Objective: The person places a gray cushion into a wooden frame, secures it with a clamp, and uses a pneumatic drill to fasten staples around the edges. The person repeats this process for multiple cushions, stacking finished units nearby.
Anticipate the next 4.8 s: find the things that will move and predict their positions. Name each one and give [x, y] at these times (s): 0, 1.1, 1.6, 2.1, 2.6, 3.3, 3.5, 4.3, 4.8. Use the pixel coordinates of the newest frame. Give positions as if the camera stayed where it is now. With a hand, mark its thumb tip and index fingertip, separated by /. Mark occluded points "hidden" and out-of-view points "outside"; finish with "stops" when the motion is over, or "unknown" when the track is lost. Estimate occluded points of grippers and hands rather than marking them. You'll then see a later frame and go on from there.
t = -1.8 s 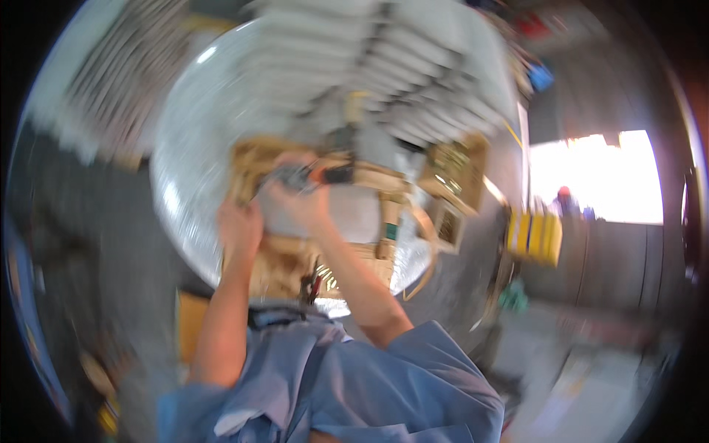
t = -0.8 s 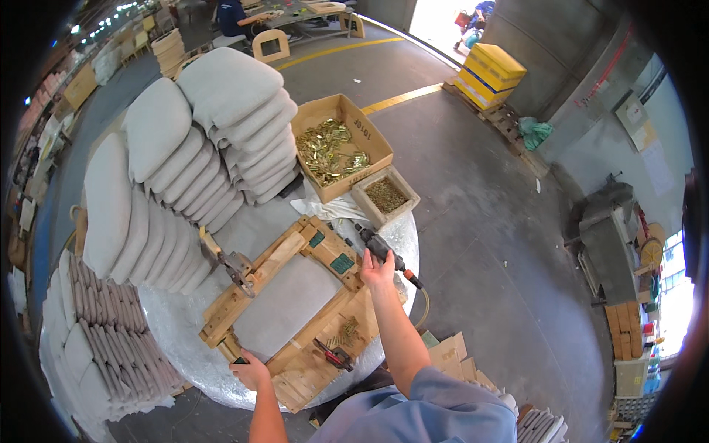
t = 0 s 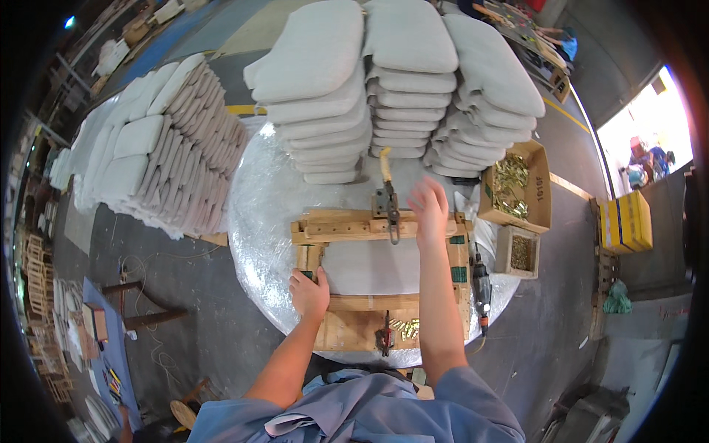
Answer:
toggle clamp with yellow handle: [387, 199] [395, 187] [393, 194] stops
left hand: [320, 270]/[294, 270] [328, 277]/[303, 273] [328, 273]/[304, 268] [336, 271]/[311, 261] [333, 309]/[333, 290] [340, 314]/[346, 296] [348, 294]/[351, 275] [343, 288]/[367, 256] [339, 288]/[365, 258]
right hand: [424, 186]/[425, 177] [395, 128]/[394, 134] [403, 207]/[412, 201] [398, 307]/[402, 310] [423, 357]/[411, 364] [423, 355]/[412, 360] [424, 354]/[411, 359] [419, 351]/[409, 352] [414, 356]/[404, 358]

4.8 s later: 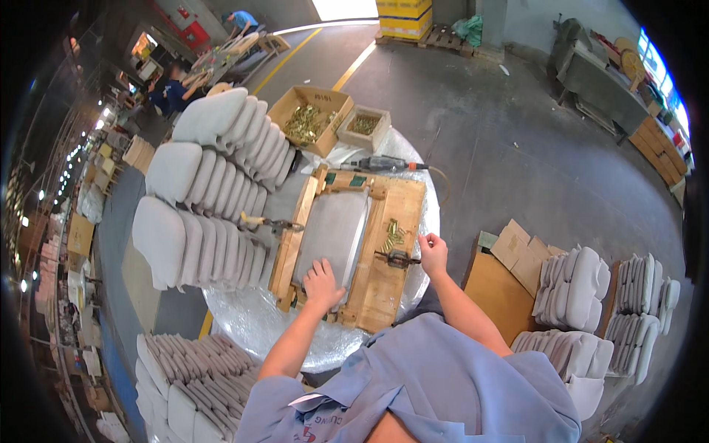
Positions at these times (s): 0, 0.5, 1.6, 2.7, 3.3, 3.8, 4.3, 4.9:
long wooden bar: [292, 235] [292, 235] [292, 235] [293, 234] [307, 323] [322, 328] [318, 333] [314, 329]
left hand: [343, 290]/[322, 260] [299, 237]/[281, 212] [220, 209]/[238, 204] [296, 270]/[272, 256] [326, 352]/[306, 354] [340, 329]/[334, 344] [327, 313]/[314, 313] [349, 272]/[324, 238]

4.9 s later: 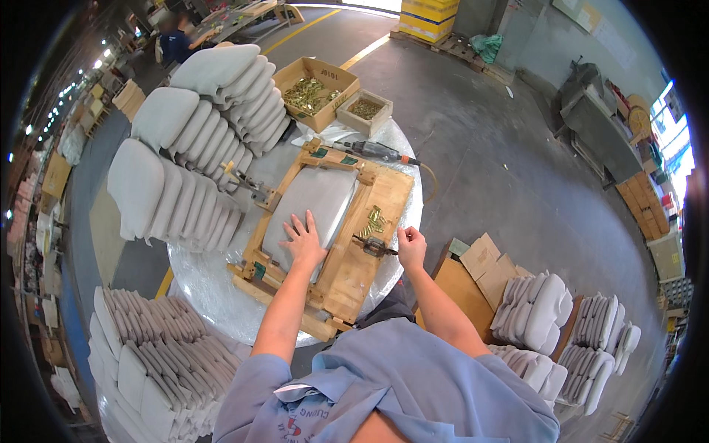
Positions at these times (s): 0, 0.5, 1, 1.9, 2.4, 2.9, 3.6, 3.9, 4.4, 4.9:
gray cushion: [311, 217] [311, 213] [298, 217] [228, 334] [180, 268] [192, 267] [186, 268] stops
toggle clamp with red handle: [376, 246] [373, 245] [375, 243] [386, 242] [395, 243] [404, 240] [400, 235] [392, 233] [391, 238] [384, 246]
left hand: [325, 251]/[306, 212] [304, 237]/[291, 205] [274, 221]/[276, 207] [228, 359]/[229, 348] [182, 290]/[187, 286] [196, 303]/[202, 293] [206, 289]/[211, 292] [231, 304]/[225, 306] [270, 321]/[260, 318] [272, 326]/[258, 322]
right hand: [401, 229]/[403, 240] [398, 227]/[401, 237] [402, 226]/[405, 236] [414, 221]/[417, 230] [421, 219]/[421, 229] [425, 217]/[428, 224] [422, 211]/[423, 217] [413, 210]/[414, 215] [412, 214]/[418, 223] [409, 230]/[412, 238]

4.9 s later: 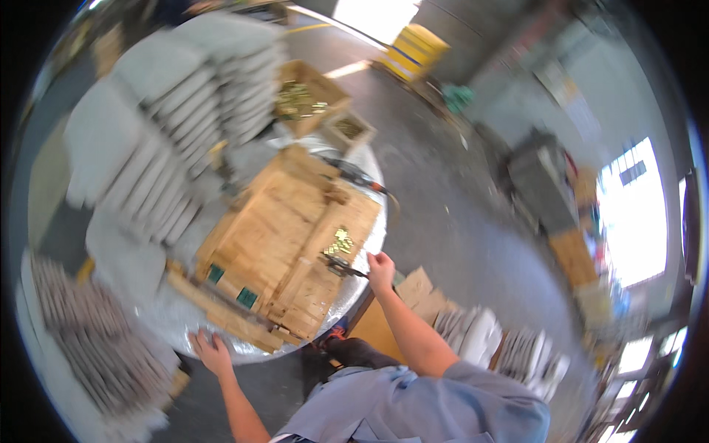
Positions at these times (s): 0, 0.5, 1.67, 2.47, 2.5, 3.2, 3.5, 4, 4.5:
gray cushion: hidden [464, 434] [464, 434] [464, 434] [464, 434] [465, 432] [466, 441] outside outside
left hand: [214, 336]/[199, 329] [226, 336]/[216, 334] [252, 332]/[231, 319] [321, 442]/[314, 426] outside/[316, 426] [338, 441]/[328, 426] [340, 440]/[332, 426] [299, 434]/[293, 422] [244, 419]/[242, 416]
right hand: [369, 254]/[369, 262] [345, 247]/[344, 253] [342, 435]/[340, 435] outside outside [447, 428]/[435, 430] outside/[441, 442] outside outside

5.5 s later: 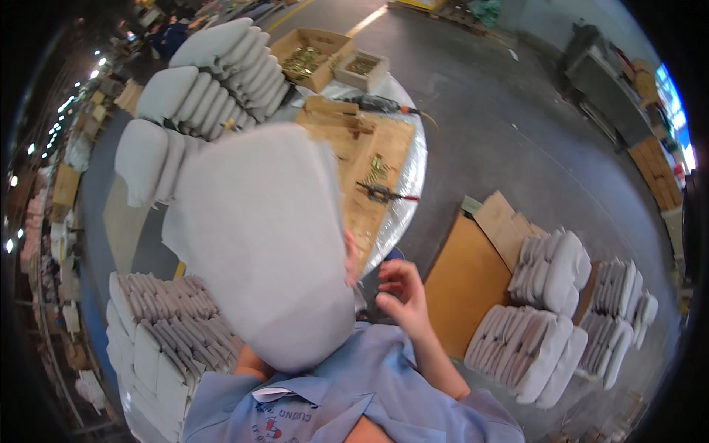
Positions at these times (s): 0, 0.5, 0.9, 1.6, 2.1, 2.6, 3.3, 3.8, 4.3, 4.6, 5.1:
gray cushion: [266, 244] [395, 220] [347, 156] [309, 174] [299, 168] [303, 171] [306, 168] [308, 181] stops
wooden flap with green hinges: [276, 239] [276, 239] [273, 238] [258, 230] [262, 227] [262, 227] [262, 227] [262, 227] [269, 236] [278, 243] [275, 237]
left hand: [339, 228]/[360, 255] [404, 226]/[414, 227] [291, 236]/[286, 235] [302, 231]/[284, 228] [319, 125]/[301, 124] [315, 132]/[297, 128] [320, 146]/[302, 142] [328, 163]/[309, 156] [306, 204]/[281, 200] [311, 216]/[295, 220] [282, 204]/[265, 200]
right hand: [376, 300]/[385, 268] [425, 173]/[400, 173] [391, 115]/[380, 125] [329, 145]/[329, 155] [326, 97]/[339, 100] [322, 106]/[335, 112] [320, 103]/[334, 110] [321, 113]/[335, 119] [322, 140]/[324, 117] [322, 146]/[323, 123] [327, 149]/[324, 123]

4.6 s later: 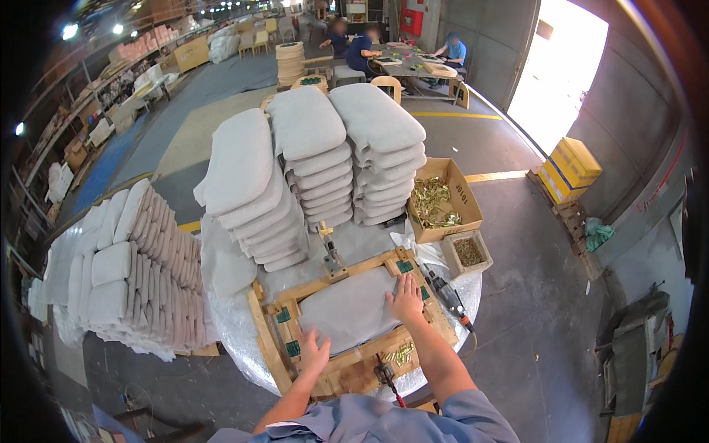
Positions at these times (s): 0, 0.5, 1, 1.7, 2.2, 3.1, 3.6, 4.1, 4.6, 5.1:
toggle clamp with red handle: [385, 375] [385, 375] [385, 375] [384, 371] [385, 369] [385, 370] [387, 372] [376, 359] [380, 348] [383, 366]
left hand: [329, 341]/[315, 328] [318, 310]/[309, 293] [318, 314]/[309, 293] [338, 356]/[323, 331] [342, 365]/[340, 350] [344, 361]/[342, 344] [344, 362]/[345, 323] [341, 361]/[343, 323] [340, 339]/[336, 321] [321, 314]/[312, 298]
right hand: [388, 294]/[405, 275] [388, 299]/[406, 274] [387, 305]/[403, 278] [395, 378]/[410, 370] [389, 384]/[396, 378] [387, 385]/[395, 380] [399, 377]/[403, 373] [367, 351]/[371, 355] [377, 333]/[381, 341] [401, 268]/[414, 266]

